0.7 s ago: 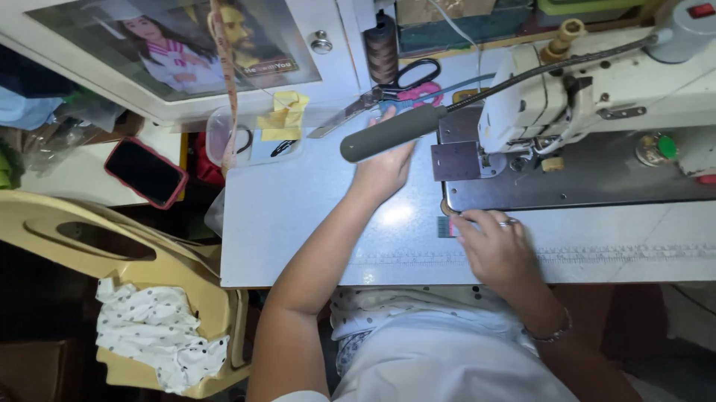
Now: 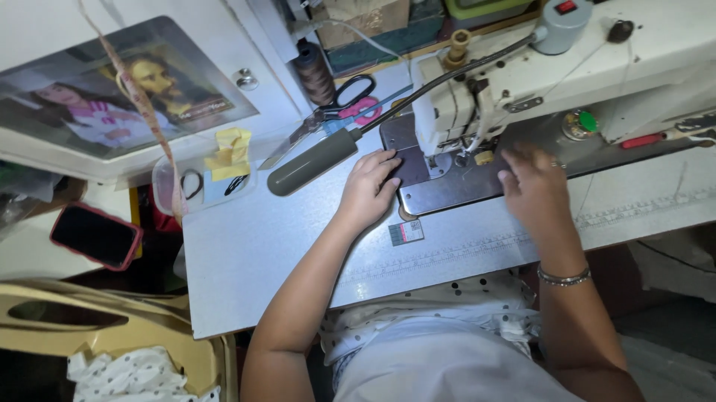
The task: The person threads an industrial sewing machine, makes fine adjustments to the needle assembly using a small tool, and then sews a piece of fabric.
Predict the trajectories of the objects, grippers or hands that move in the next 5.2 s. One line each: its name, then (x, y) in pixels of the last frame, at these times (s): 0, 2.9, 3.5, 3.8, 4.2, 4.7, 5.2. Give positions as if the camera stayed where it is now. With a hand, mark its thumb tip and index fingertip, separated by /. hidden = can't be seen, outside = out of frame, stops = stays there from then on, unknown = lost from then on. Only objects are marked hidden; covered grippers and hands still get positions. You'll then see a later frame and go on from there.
small red-handled screwdriver: (647, 140) (647, 140) (647, 140) (647, 140) (647, 140) (618, 142) (610, 184)

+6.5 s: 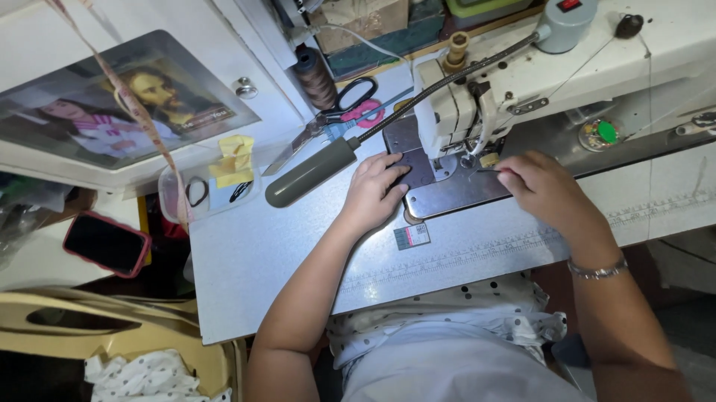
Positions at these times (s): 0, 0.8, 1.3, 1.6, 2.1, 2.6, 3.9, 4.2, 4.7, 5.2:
small red-handled screwdriver: (494, 171) hidden hidden hidden hidden hidden (491, 143) (494, 144) (495, 142) (489, 147)
left hand: (405, 185)/(408, 168) (438, 160)/(432, 157) (441, 158)/(435, 155) stops
right hand: (507, 174)/(505, 173) (459, 159)/(475, 142) (460, 161)/(471, 149) (462, 158)/(471, 149) (465, 158)/(472, 155) (467, 159)/(476, 163) (486, 154)/(494, 151) (493, 147)/(499, 141) (494, 133)/(491, 120) (490, 134)/(488, 118)

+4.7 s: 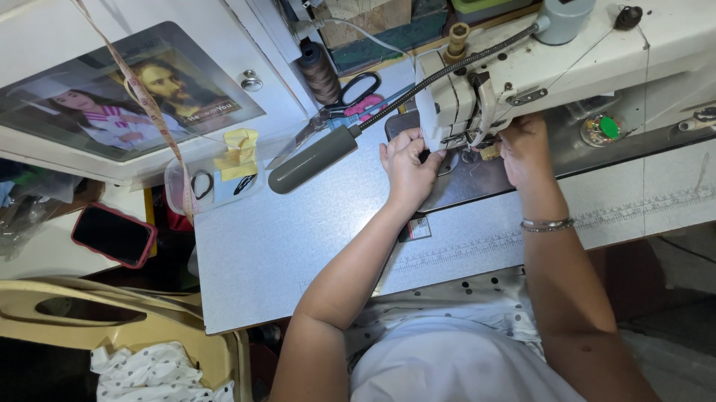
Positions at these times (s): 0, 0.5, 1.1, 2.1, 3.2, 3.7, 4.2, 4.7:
right hand: (495, 131)/(492, 118) (490, 131)/(488, 115) (500, 133)/(501, 122) (497, 137)/(498, 127) (494, 137)/(496, 129) (484, 123)/(493, 115) (501, 116)/(502, 112) (510, 109)/(503, 99)

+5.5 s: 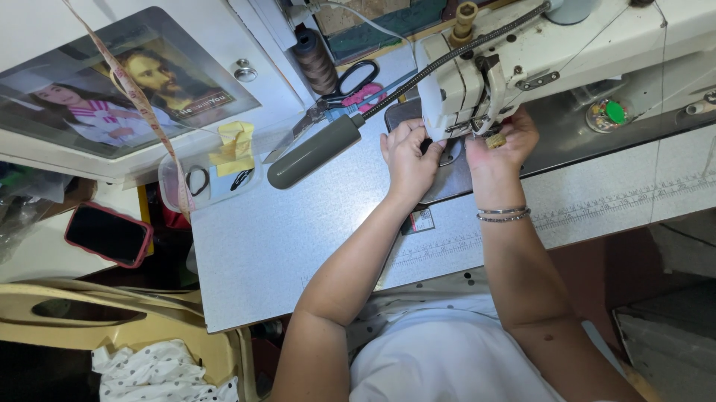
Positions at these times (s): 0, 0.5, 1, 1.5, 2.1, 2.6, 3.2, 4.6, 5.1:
right hand: (517, 97)/(507, 87) (522, 93)/(508, 85) (520, 95)/(507, 84) (519, 103)/(513, 89) (519, 90)/(514, 77) (519, 94)/(519, 84) (508, 89)/(503, 90) (471, 109)/(466, 112) (445, 130)/(456, 132)

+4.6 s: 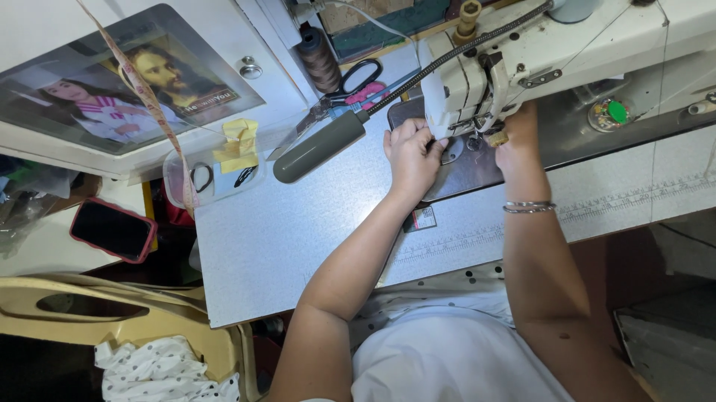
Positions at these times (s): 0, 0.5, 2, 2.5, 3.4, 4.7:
small green and white needle packet: (422, 219) (422, 219) (422, 219) (418, 225) (385, 199) (357, 193)
left hand: (445, 142)/(439, 142) (435, 144)/(432, 148) (317, 198)/(323, 191) (304, 187)/(319, 184) (367, 207)/(367, 184) (343, 193)/(343, 171)
right hand: (476, 109)/(471, 112) (450, 130)/(460, 132) (352, 187)/(338, 175) (406, 245)/(409, 214) (367, 213)/(364, 194) (360, 188)/(351, 174)

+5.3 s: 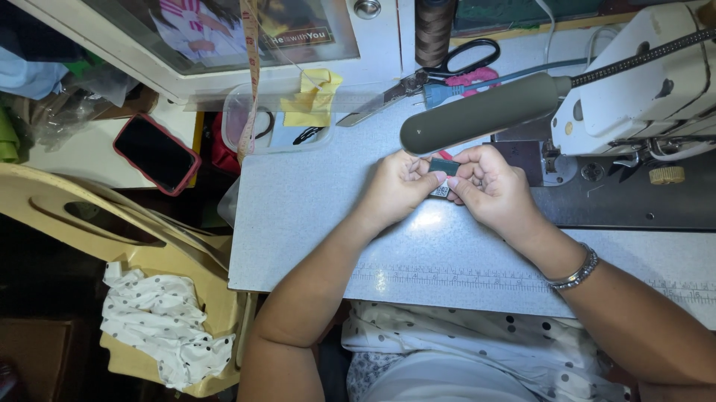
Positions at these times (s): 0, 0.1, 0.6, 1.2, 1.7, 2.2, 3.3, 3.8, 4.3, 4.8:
small green and white needle packet: (443, 178) (444, 178) (441, 174) (435, 169) (435, 169) (430, 171) (425, 186) (422, 186) (418, 180) (414, 174)
left hand: (434, 178)/(436, 166) (435, 178)/(437, 167) (435, 171)/(438, 163) (433, 163)/(437, 152) (423, 160)/(430, 140) (416, 153)/(424, 130) (432, 192)/(442, 172) (431, 194)/(443, 161) (437, 198)/(470, 170) (418, 182)/(431, 138)
right hand: (455, 177)/(454, 160) (456, 178)/(455, 162) (459, 175)/(458, 168) (451, 178)/(445, 173) (451, 179)/(442, 175) (451, 182)/(437, 178) (456, 195)/(434, 183) (446, 204)/(427, 188) (443, 204)/(425, 196) (444, 194)/(430, 195)

